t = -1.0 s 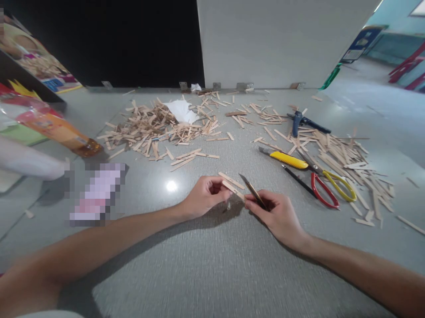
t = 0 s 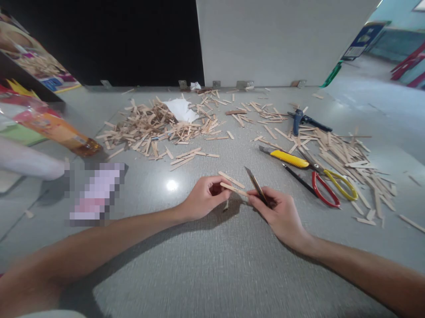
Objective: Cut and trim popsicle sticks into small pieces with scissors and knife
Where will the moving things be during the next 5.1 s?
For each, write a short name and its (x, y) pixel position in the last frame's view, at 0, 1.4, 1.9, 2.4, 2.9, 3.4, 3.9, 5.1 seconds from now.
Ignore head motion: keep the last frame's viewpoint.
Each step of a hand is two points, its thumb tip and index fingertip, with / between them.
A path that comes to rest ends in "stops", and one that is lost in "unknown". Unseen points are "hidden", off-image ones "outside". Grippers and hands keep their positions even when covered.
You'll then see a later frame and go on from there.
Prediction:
wooden popsicle stick: (234, 190) (241, 195) (234, 173) (233, 172) (235, 172) (235, 172) (235, 178) (232, 185)
slim metal craft knife: (258, 187) (257, 185) (255, 187) (248, 191) (248, 192) (248, 191) (248, 192) (245, 194)
left hand: (235, 194)/(231, 195) (236, 195)/(235, 197) (233, 180)/(226, 183) (233, 179)/(229, 183) (230, 177)/(229, 183) (229, 176)/(230, 181) (228, 177)/(228, 181) (229, 181)/(229, 188)
right hand: (248, 196)/(245, 199) (247, 191)/(250, 204) (250, 194)/(245, 191) (248, 198)/(237, 191) (248, 199)/(237, 191) stops

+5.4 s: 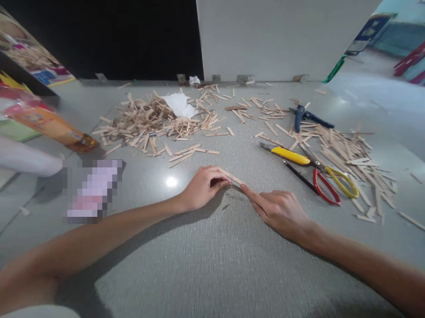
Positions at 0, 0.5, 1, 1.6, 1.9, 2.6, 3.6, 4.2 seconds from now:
wooden popsicle stick: (232, 185) (233, 185) (234, 185) (234, 186) (233, 186) (242, 186) (243, 196) (243, 196)
slim metal craft knife: (244, 193) (243, 194) (243, 193) (244, 194) (244, 194) (256, 186) (260, 190) (259, 191)
left hand: (231, 182)/(231, 187) (230, 182)/(229, 188) (230, 181)/(227, 187) (230, 181)/(226, 188) (230, 180)/(226, 187) (230, 179)/(231, 184) (231, 198)/(236, 198) (233, 197)/(233, 199)
right hand: (255, 198)/(239, 188) (257, 200)/(238, 187) (254, 198)/(239, 188) (254, 197)/(239, 188) (253, 197)/(238, 187) (254, 190)/(249, 190) (247, 192)/(267, 204) (247, 194)/(267, 205)

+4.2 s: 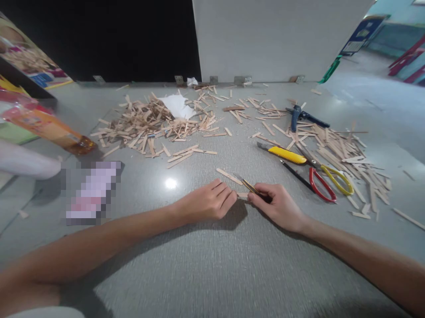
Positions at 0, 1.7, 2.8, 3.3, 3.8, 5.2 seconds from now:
wooden popsicle stick: (240, 195) (232, 166) (224, 161) (227, 163) (233, 188) (238, 191)
slim metal craft knife: (254, 189) (255, 171) (260, 201) stops
red and yellow handled scissors: (319, 169) (319, 169) (341, 139) (274, 234) stops
left hand: (231, 196)/(231, 198) (223, 175)/(224, 179) (219, 156)/(218, 159) (225, 150)/(233, 161) (227, 160)/(235, 169) (241, 162)/(242, 182)
right hand: (245, 192)/(265, 203) (256, 182)/(249, 180) (311, 143)/(331, 160) (292, 266)/(279, 269) (288, 277)/(282, 274) (262, 252)/(283, 271)

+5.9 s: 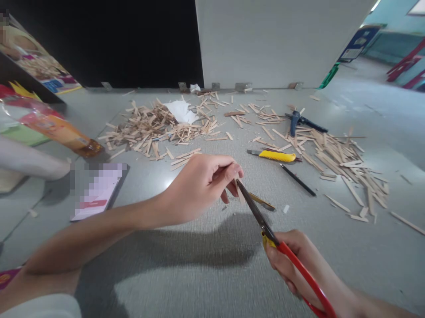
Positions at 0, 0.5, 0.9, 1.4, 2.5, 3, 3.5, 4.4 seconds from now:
wooden popsicle stick: (239, 192) (239, 192) (231, 195) (230, 195) (235, 193) (234, 188) (235, 189) (232, 192)
left hand: (241, 167)/(242, 186) (244, 170)/(242, 190) (237, 176)/(235, 196) (240, 173)/(234, 192) (241, 173)/(236, 192) (238, 171)/(236, 186) (240, 170)/(238, 188) (243, 177)/(236, 192)
right hand: (252, 247)/(283, 267) (251, 250)/(288, 270) (271, 247)/(288, 278) (272, 247)/(281, 270) (257, 240)/(283, 273) (271, 232)/(278, 266) unknown

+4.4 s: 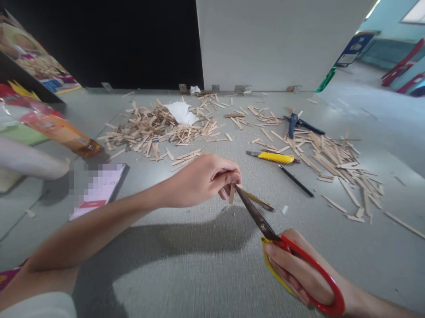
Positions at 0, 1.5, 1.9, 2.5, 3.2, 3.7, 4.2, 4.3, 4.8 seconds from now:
wooden popsicle stick: (232, 192) (241, 190) (241, 191) (235, 193) (238, 193) (239, 195) (239, 194) (240, 195) (236, 195)
left hand: (242, 177)/(236, 192) (244, 169)/(245, 185) (245, 171)/(247, 189) (243, 177)/(240, 194) (239, 168)/(244, 174) (239, 172)/(245, 178) (241, 173)/(246, 178) (241, 173)/(246, 178) (238, 176)/(248, 180)
right hand: (258, 241)/(287, 281) (247, 242)/(279, 260) (248, 240)/(283, 260) (259, 239)/(285, 281) (272, 255)/(279, 270) (263, 245)/(282, 270) (259, 239)/(283, 268) (254, 242)/(283, 268) (255, 243)/(284, 279)

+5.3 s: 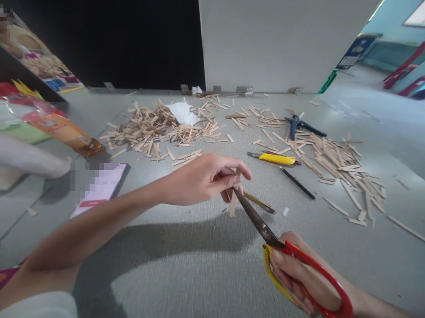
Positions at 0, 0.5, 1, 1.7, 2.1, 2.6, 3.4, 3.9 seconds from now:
wooden popsicle stick: (233, 200) (239, 188) (239, 194) (243, 196) (242, 196) (239, 198) (241, 193) (240, 193)
red and yellow handled scissors: (274, 241) (280, 230) (280, 240) (277, 242) (275, 243) (275, 243) (279, 241) (279, 242)
left hand: (241, 180)/(250, 184) (247, 183)/(249, 176) (249, 173)/(253, 176) (247, 176)/(257, 178) (246, 177)/(258, 181) (244, 178)/(257, 183) (246, 170)/(253, 174) (247, 175)/(256, 180)
right hand: (267, 247)/(284, 279) (279, 243)/(269, 258) (287, 269)/(265, 258) unknown

